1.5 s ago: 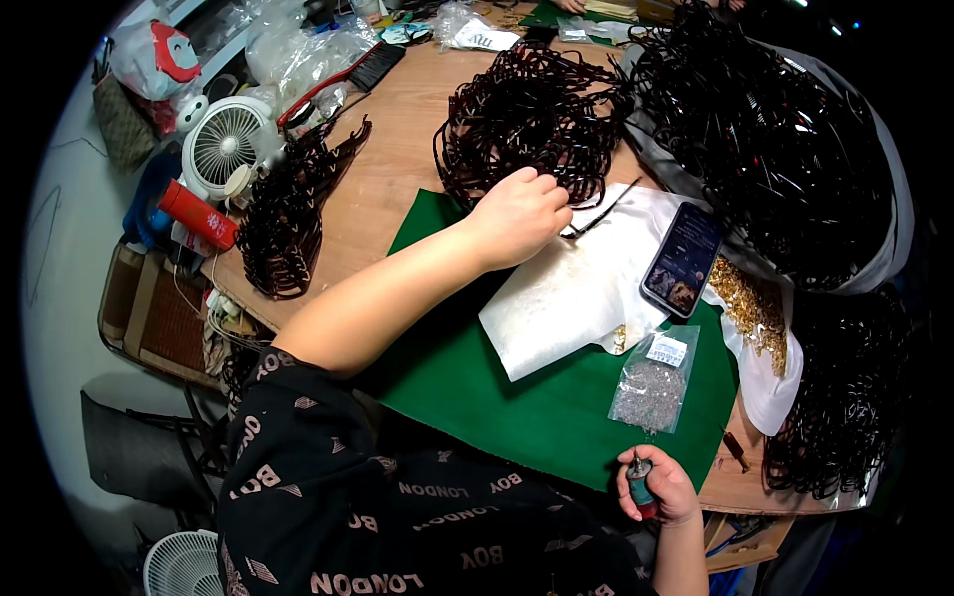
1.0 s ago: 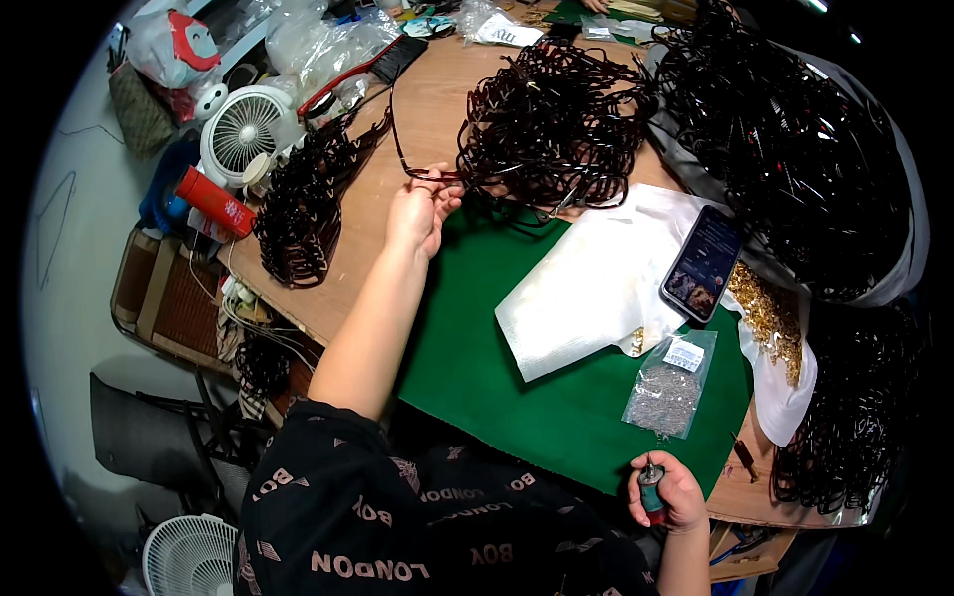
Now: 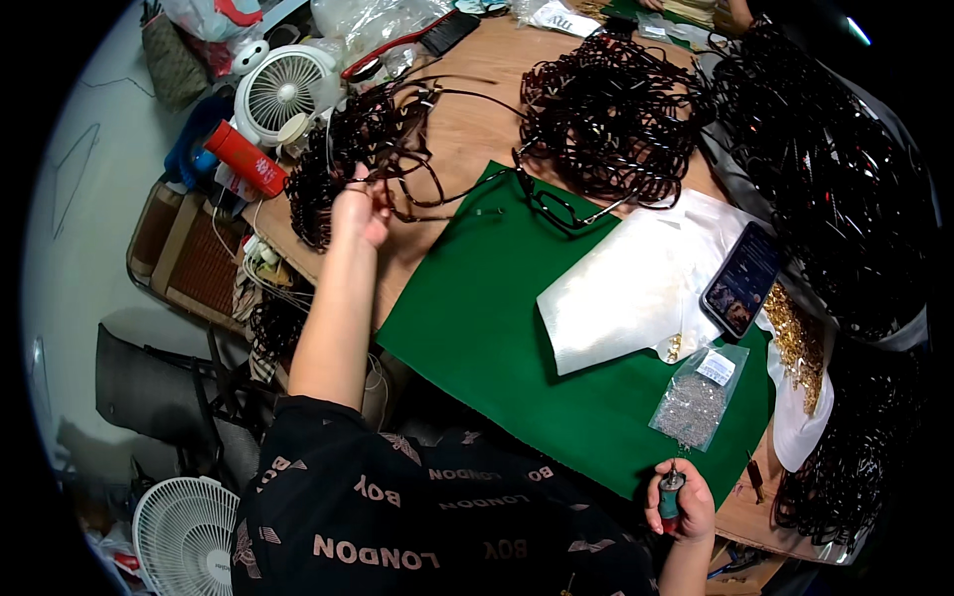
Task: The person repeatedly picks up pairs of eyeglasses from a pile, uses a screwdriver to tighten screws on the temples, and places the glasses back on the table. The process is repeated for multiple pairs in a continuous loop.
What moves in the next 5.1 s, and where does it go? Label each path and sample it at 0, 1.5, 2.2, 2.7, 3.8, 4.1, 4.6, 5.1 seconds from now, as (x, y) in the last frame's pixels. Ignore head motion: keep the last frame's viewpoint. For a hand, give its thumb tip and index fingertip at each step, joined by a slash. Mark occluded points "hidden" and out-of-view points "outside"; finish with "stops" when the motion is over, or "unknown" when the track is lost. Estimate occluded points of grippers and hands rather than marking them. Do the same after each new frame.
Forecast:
dark tortoiseshell eyeglass frame: (405, 171) (479, 264) (461, 276) (453, 275) (471, 306) (471, 301) (443, 315) (451, 306)
dark tortoiseshell eyeglass frame: (455, 186) (506, 208) (496, 252) (470, 229) (454, 273) (439, 268) (440, 266) (448, 270)
left hand: (356, 160)/(377, 175) (478, 258)/(481, 211) (432, 257)/(448, 242) (428, 256)/(452, 247) (442, 262)/(463, 252) (420, 271)/(445, 253) (406, 270)/(433, 243) (446, 320)/(430, 306)
right hand: (691, 485)/(659, 468) (691, 483)/(665, 464) (704, 416)/(718, 385) (498, 248)/(478, 239) (510, 295)/(500, 282) (526, 280)/(509, 266) (494, 323)/(498, 303) (489, 302)/(492, 291)

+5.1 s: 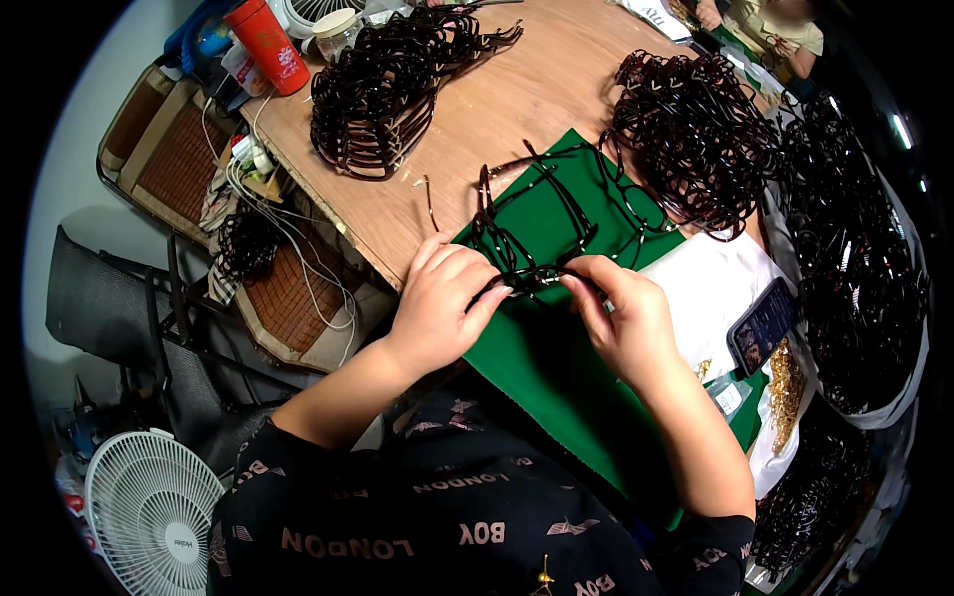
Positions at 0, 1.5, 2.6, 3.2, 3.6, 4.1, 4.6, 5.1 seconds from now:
green and red electric screwdriver: hidden (706, 458) (706, 458) (706, 458) (706, 458) (706, 458) (717, 462) (669, 495)
dark tortoiseshell eyeglass frame: (519, 282) (644, 400) (647, 462) (538, 269) (573, 343) (676, 423) (707, 415) (641, 514)
dark tortoiseshell eyeglass frame: (522, 238) (557, 237) (547, 227) (550, 146) stops
left hand: (505, 294)/(490, 274) (508, 231)/(491, 219) (537, 97)/(530, 94) (482, 249)/(508, 243) (587, 186)/(610, 184) (675, 478)/(699, 437) (670, 402)/(700, 406) (648, 434)/(638, 464)
right hand: (567, 289)/(573, 279) (747, 356)/(718, 358) (680, 496)/(724, 462) (708, 182)/(723, 192) (642, 404)/(668, 335) (668, 454)/(683, 439) (706, 466)/(730, 438) (664, 500)/(680, 473)

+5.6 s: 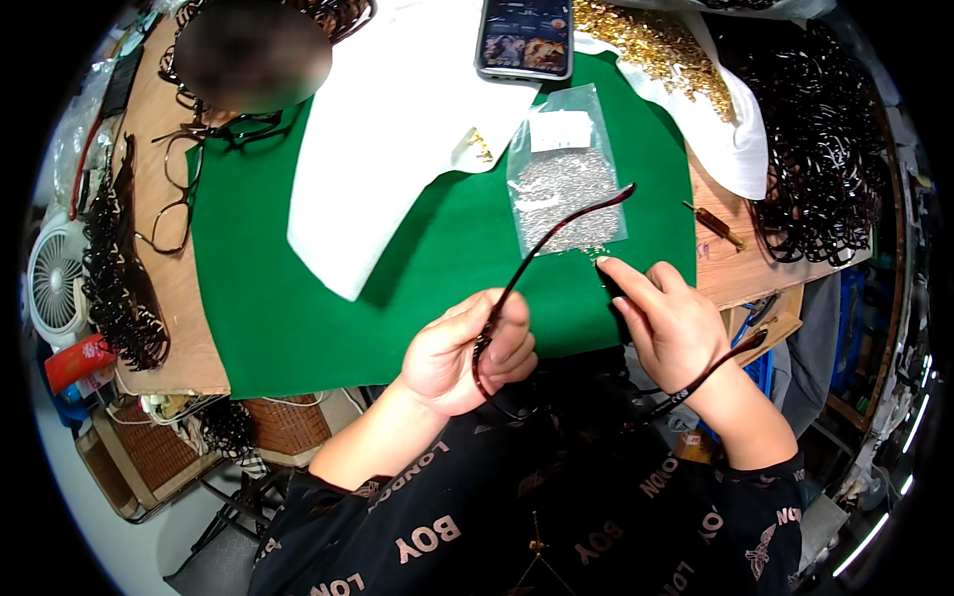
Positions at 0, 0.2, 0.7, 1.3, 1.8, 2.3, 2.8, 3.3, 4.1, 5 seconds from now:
green and red electric screwdriver: (617, 301) (617, 300) (623, 325) (618, 324) (572, 373) (565, 380) (635, 306) (632, 297) (548, 373) (533, 372)
dark tortoiseshell eyeglass frame: (563, 410) (567, 414) (530, 417) (550, 421) (554, 430) (551, 428) (432, 390) (383, 307) (536, 416) (536, 416)
left hand: (475, 289)/(514, 312) (475, 288)/(521, 290) (430, 307)/(474, 307) (465, 301)/(511, 303) (470, 299)/(513, 301) (473, 311)/(522, 311) (349, 271)/(375, 313) (478, 322)/(466, 268) (439, 285)/(486, 277) (449, 281)/(493, 278)
right hand: (624, 308)/(608, 267) (617, 307)/(601, 261) (628, 334)/(615, 286) (626, 329)/(611, 287) (550, 371)/(514, 347) (541, 356)/(512, 343) (616, 318)/(612, 276) (628, 301)/(618, 257) (524, 343)/(487, 334) (508, 331)/(481, 319)

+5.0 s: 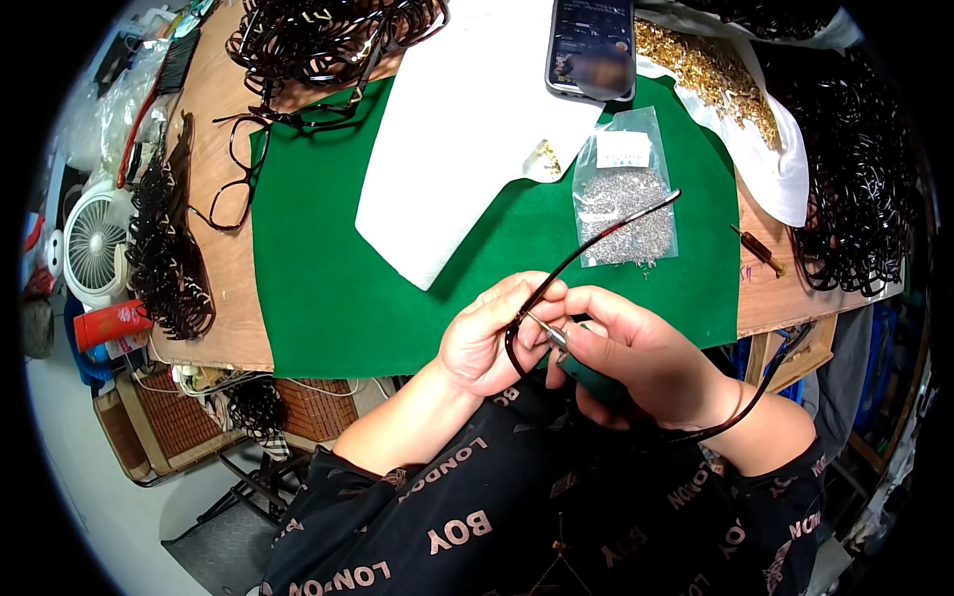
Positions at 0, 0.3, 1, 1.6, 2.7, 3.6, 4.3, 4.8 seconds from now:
green and red electric screwdriver: (590, 370) (606, 395) (690, 312) (662, 311) (660, 323) (669, 322) (609, 378) (618, 376)
dark tortoiseshell eyeglass frame: (581, 417) (618, 430) (284, 326) stops
dark tortoiseshell eyeglass frame: (243, 176) (243, 176) (240, 188) (364, 336) (421, 377) (430, 398) (585, 421) (588, 431)
left hand: (511, 282)/(553, 282) (517, 341)/(552, 336) (206, 221)/(208, 211) (257, 168)/(252, 127) (317, 572)/(309, 559) (331, 338)/(404, 346) (529, 285)/(562, 300) (542, 305)/(574, 326)
right hand: (566, 333)/(538, 321) (590, 375)/(553, 352) (674, 316)/(666, 276) (657, 316)/(661, 271) (658, 326)/(648, 286) (655, 323)/(633, 280) (590, 348)/(555, 333) (597, 377)/(579, 347)

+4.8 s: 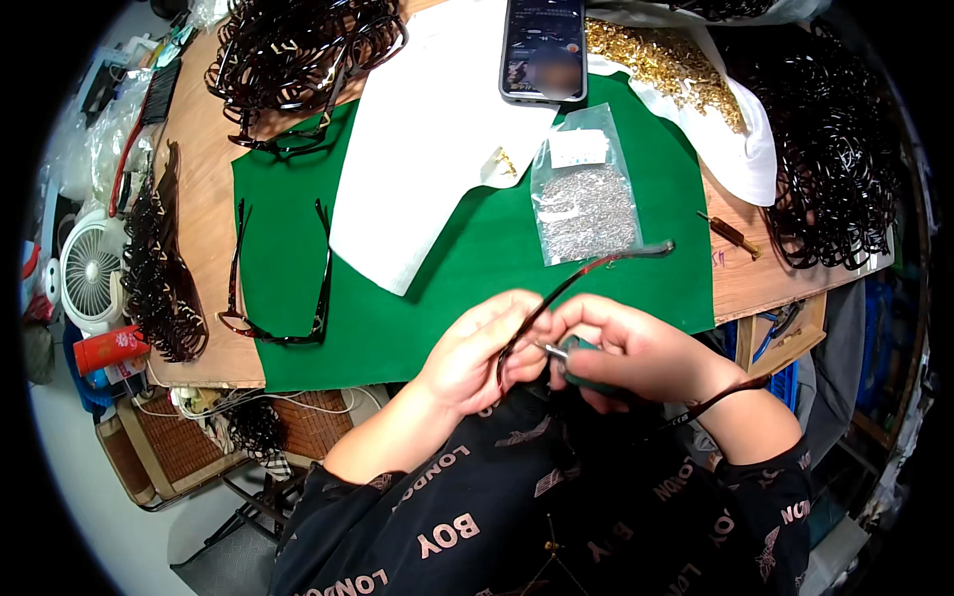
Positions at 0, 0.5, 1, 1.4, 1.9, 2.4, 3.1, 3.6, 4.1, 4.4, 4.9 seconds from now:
green and red electric screwdriver: (590, 368) (631, 308) (641, 310) (642, 314) (593, 370) (594, 376) (632, 312) (641, 312) (654, 293) (639, 292) hidden
dark tortoiseshell eyeglass frame: (566, 425) (413, 311) (439, 415) (577, 417) (577, 420) (578, 427) (277, 333) (256, 293) (239, 254) stops
dark tortoiseshell eyeglass frame: hidden hidden hidden hidden hidden hidden hidden (255, 140) (264, 387) (225, 350) (421, 403)
left hand: (510, 303)/(543, 321) (516, 351)/(506, 302) (263, 362)/(314, 381) (501, 299)/(550, 305) (512, 300)/(551, 299) (519, 311)/(551, 326) (312, 305)/(297, 309) (240, 159)/(231, 144) (144, 321)/(134, 290) (141, 322)/(123, 263) (265, 334)/(273, 249)
right hand: (568, 369)/(551, 342) (631, 310)/(624, 270) (642, 313)/(631, 273) (632, 319)/(618, 277) (571, 358)/(536, 338) (574, 361)/(555, 347) (623, 281)/(596, 275) (636, 318)/(615, 284) (650, 302)/(651, 264) (633, 303)/(638, 267) (616, 318)/(598, 273)

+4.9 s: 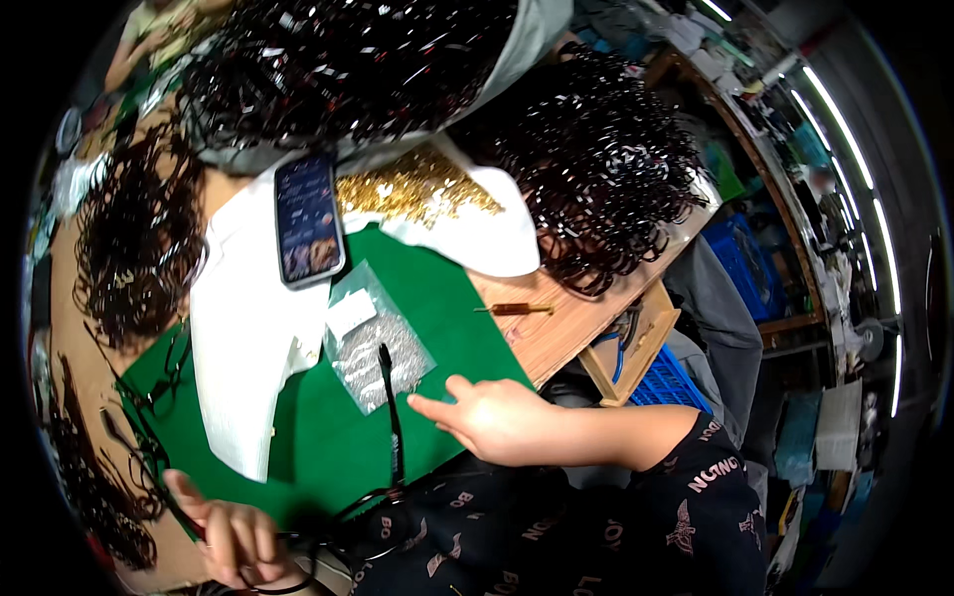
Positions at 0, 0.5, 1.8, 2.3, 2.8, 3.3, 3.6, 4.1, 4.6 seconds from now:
green and red electric screwdriver: hidden hidden (438, 483) (432, 410) (437, 420) (415, 495) (403, 494) (408, 492) (442, 426)
dark tortoiseshell eyeglass frame: (320, 551) (427, 519) (436, 526) (269, 500) (219, 546) (405, 536) (404, 535) (415, 524) (202, 589)
left hand: (194, 531)/(172, 468) (330, 463)/(352, 459) (361, 467)/(393, 448) (197, 481)/(174, 460) outside (309, 458)/(332, 448) (313, 469)/(344, 449) (327, 468)/(360, 454) (214, 551)/(201, 547)
right hand: (450, 428)/(420, 399) (448, 426)/(420, 402) (417, 487)/(401, 477) (434, 417)/(423, 391) (443, 423)/(413, 402) (386, 485)/(360, 483) (372, 474)/(346, 472) (372, 478)/(364, 479) (416, 408)/(398, 409)

